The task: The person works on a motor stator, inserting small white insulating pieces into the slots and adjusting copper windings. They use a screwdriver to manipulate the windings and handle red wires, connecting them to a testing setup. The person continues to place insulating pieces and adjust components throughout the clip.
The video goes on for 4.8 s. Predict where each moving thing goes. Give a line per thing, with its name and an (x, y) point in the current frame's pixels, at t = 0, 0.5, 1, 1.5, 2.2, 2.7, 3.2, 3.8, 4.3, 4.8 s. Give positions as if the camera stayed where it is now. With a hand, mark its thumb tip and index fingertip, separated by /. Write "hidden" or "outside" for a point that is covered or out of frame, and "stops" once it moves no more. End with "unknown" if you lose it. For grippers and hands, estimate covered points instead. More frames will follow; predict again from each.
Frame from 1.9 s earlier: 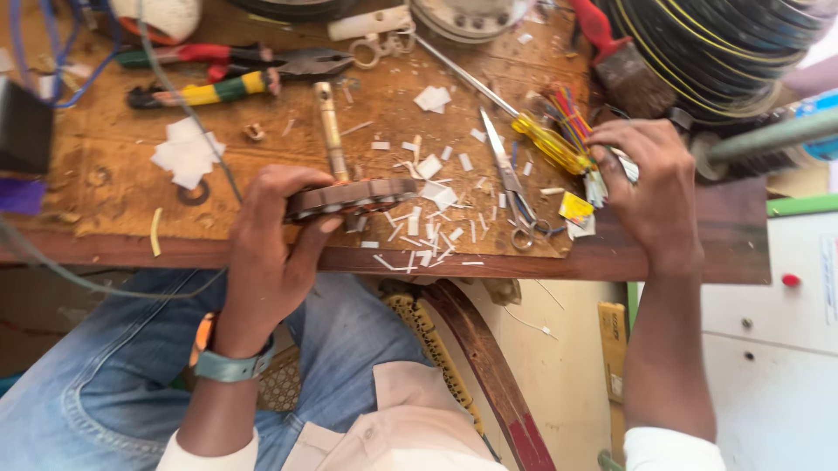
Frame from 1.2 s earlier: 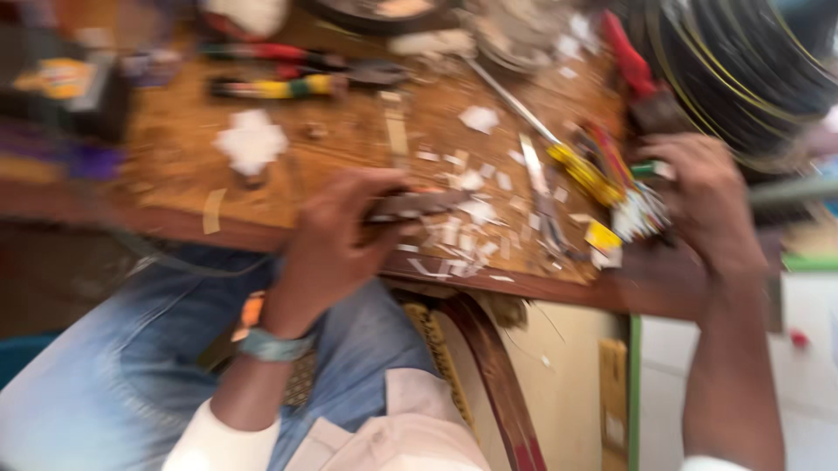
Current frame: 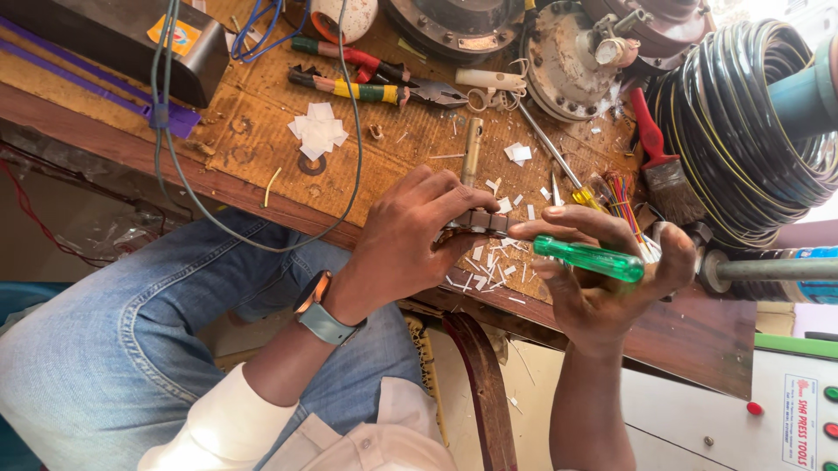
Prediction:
motor stator with copper windings and shaft: (466, 220) (465, 209) (467, 215) (464, 243) (452, 278) (449, 191) (441, 190) stops
small green-handled screwdriver: (554, 249) (544, 240) (544, 247) (658, 265) (611, 162) stops
small white insulating paper piece: hidden hidden hidden hidden hidden hidden hidden (300, 128) (354, 225) (396, 310)
left hand: (475, 239)/(490, 202) (477, 229)/(487, 192) (478, 234)/(488, 199) (454, 268)/(482, 228) (449, 312)/(472, 244) (310, 206)/(302, 145) (311, 135)/(294, 101) (302, 125)/(297, 89) (340, 227)/(335, 215) (388, 313)/(387, 308)
right hand: (543, 256)/(659, 234) (537, 236)/(597, 226) (537, 245)/(591, 231) (649, 271)/(750, 248) (465, 219)/(468, 184) (475, 156)/(495, 146) (580, 178)/(568, 177) (631, 259)/(612, 260) (474, 336)/(466, 323) (397, 319)/(405, 308)

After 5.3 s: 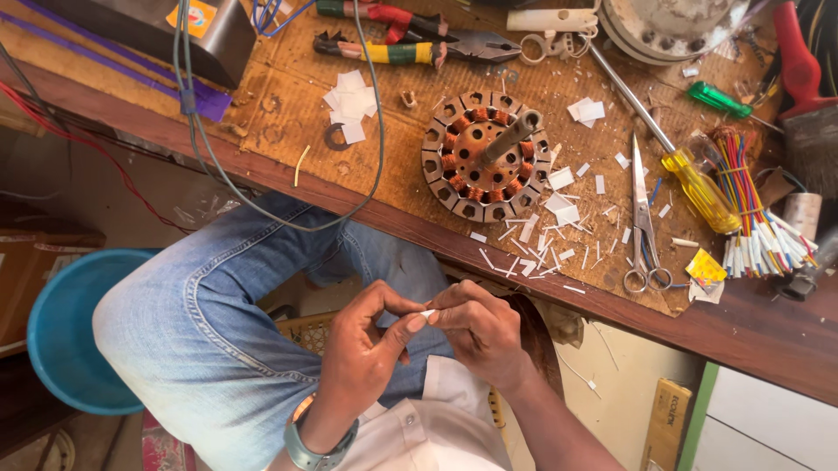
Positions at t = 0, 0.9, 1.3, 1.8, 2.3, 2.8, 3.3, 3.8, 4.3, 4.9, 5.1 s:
motor stator with copper windings and shaft: (486, 157) (486, 157) (486, 157) (487, 161) (491, 165) (491, 176) (483, 171) (489, 177) (477, 175) stops
small white insulating paper piece: (428, 315) (415, 363) (518, 343) (653, 317) (572, 278) (570, 272) (561, 268) (566, 263) (552, 230) (512, 209) (514, 213)
left hand: (422, 317)/(420, 317) (428, 369)/(409, 373) (434, 401)/(403, 313) (514, 174)/(481, 121) (511, 157)/(508, 126) (514, 215)/(509, 117) (482, 198)/(476, 176) (473, 236)/(458, 229) (477, 249)/(464, 230) (432, 231)/(424, 210) (438, 223)/(414, 181)
right hand: (429, 314)/(436, 317) (434, 368)/(426, 354) (447, 391)/(443, 391) (669, 325)/(652, 311) (584, 279)/(587, 274) (582, 269)/(585, 266) (571, 260)/(579, 262) (577, 257)/(584, 256) (563, 232)/(566, 227) (522, 207)/(530, 201) (523, 214)/(533, 210)

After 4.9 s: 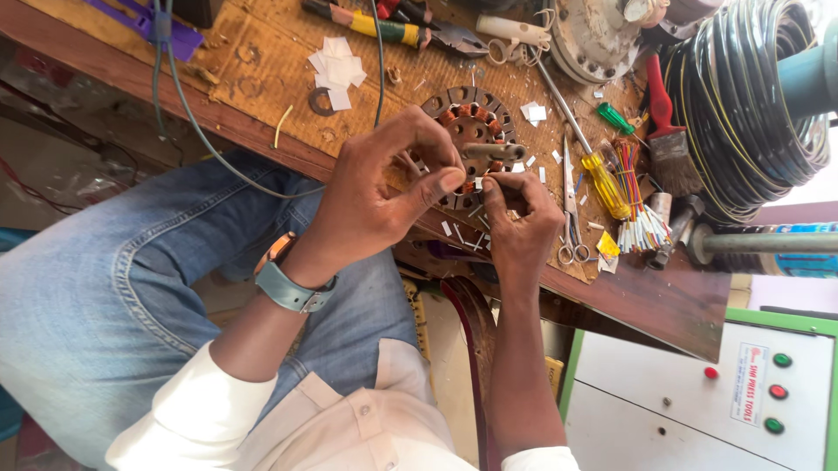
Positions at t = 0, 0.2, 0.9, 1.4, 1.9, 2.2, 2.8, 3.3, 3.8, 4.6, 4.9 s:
left hand: (460, 179)/(448, 163) (459, 175)/(441, 136) (447, 199)/(463, 130) (438, 201)/(451, 129) (438, 202)/(455, 137) (441, 201)/(460, 139) (444, 202)/(460, 122) (446, 201)/(453, 118) (478, 247)/(539, 234) (500, 260)/(509, 216) (496, 243)/(496, 230)
right hand: (489, 181)/(495, 177) (490, 188)/(498, 184) (496, 193)/(497, 187) (494, 189)/(492, 182) (496, 182)/(490, 177) (494, 185)/(491, 184) (485, 189)/(496, 172) (536, 222)/(534, 219) (507, 245)/(510, 245) (497, 249)/(501, 239) (489, 251)/(499, 242)

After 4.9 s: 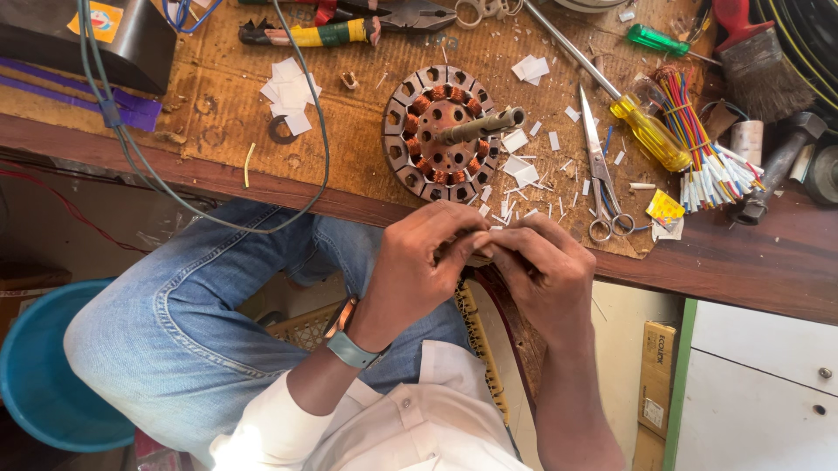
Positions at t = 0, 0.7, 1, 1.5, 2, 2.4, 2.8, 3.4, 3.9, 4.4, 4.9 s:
motor stator with copper windings and shaft: (441, 135) (441, 135) (439, 135) (426, 134) stops
left hand: (480, 238)/(478, 223) (467, 206)/(473, 186) (474, 195)/(475, 148) (461, 204)/(455, 145) (454, 200)/(457, 149) (459, 198)/(459, 154) (459, 200)/(462, 155) (451, 202)/(461, 157) (438, 202)/(461, 161) (446, 197)/(462, 165) (447, 194)/(464, 166)
right hand: (486, 243)/(494, 231) (549, 248)/(541, 243) (530, 242)/(520, 244) (520, 194)/(516, 203) (508, 189)/(506, 193) (502, 189)/(504, 191) (501, 191)/(502, 191) (499, 189)/(503, 189) (501, 185)/(499, 188) (498, 182)/(498, 187) (510, 172)/(509, 176)

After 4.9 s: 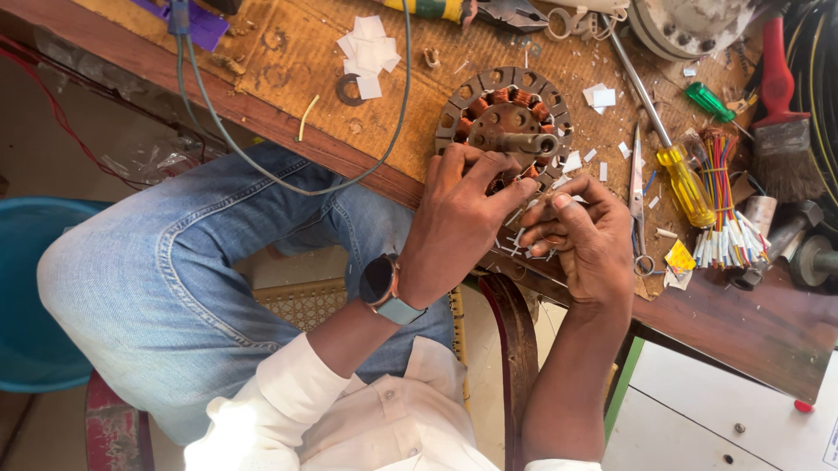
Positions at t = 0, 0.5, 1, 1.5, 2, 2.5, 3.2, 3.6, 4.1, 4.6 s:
left hand: (503, 204)/(532, 181) (504, 206)/(533, 182) (510, 204)/(540, 179) (521, 203)/(534, 184) (523, 199)/(530, 188) (527, 201)/(528, 192) (520, 205)/(531, 188) (522, 202)/(534, 188) (521, 207)/(535, 190) (525, 199)/(524, 192)
right hand: (560, 196)/(556, 200) (558, 200)/(557, 203) (556, 199)/(550, 202) (555, 197)/(551, 200) (562, 197)/(549, 199) (569, 248)/(569, 215) (538, 284)/(525, 226) (547, 283)/(543, 246) (539, 283)/(530, 239) (556, 257)/(548, 209)

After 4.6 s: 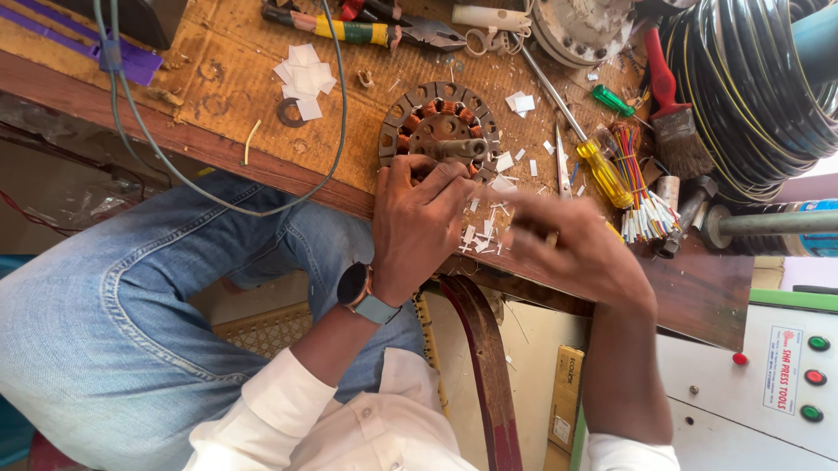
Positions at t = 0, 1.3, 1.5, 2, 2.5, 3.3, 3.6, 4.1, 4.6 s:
left hand: (467, 193)/(465, 186) (469, 194)/(471, 177) (468, 199)/(473, 177) (467, 194)/(473, 179) (457, 200)/(455, 191) (434, 192)/(427, 187) (405, 165)/(401, 161) (386, 158)/(379, 152) (371, 167)/(363, 162)
right hand: (500, 240)/(488, 200) (509, 188)/(513, 159) (488, 201)/(488, 183) (544, 225)/(548, 225) (540, 174)/(544, 166) (463, 176)/(467, 161) (494, 160)/(488, 156) (492, 171)/(484, 167) (501, 183)/(490, 178)

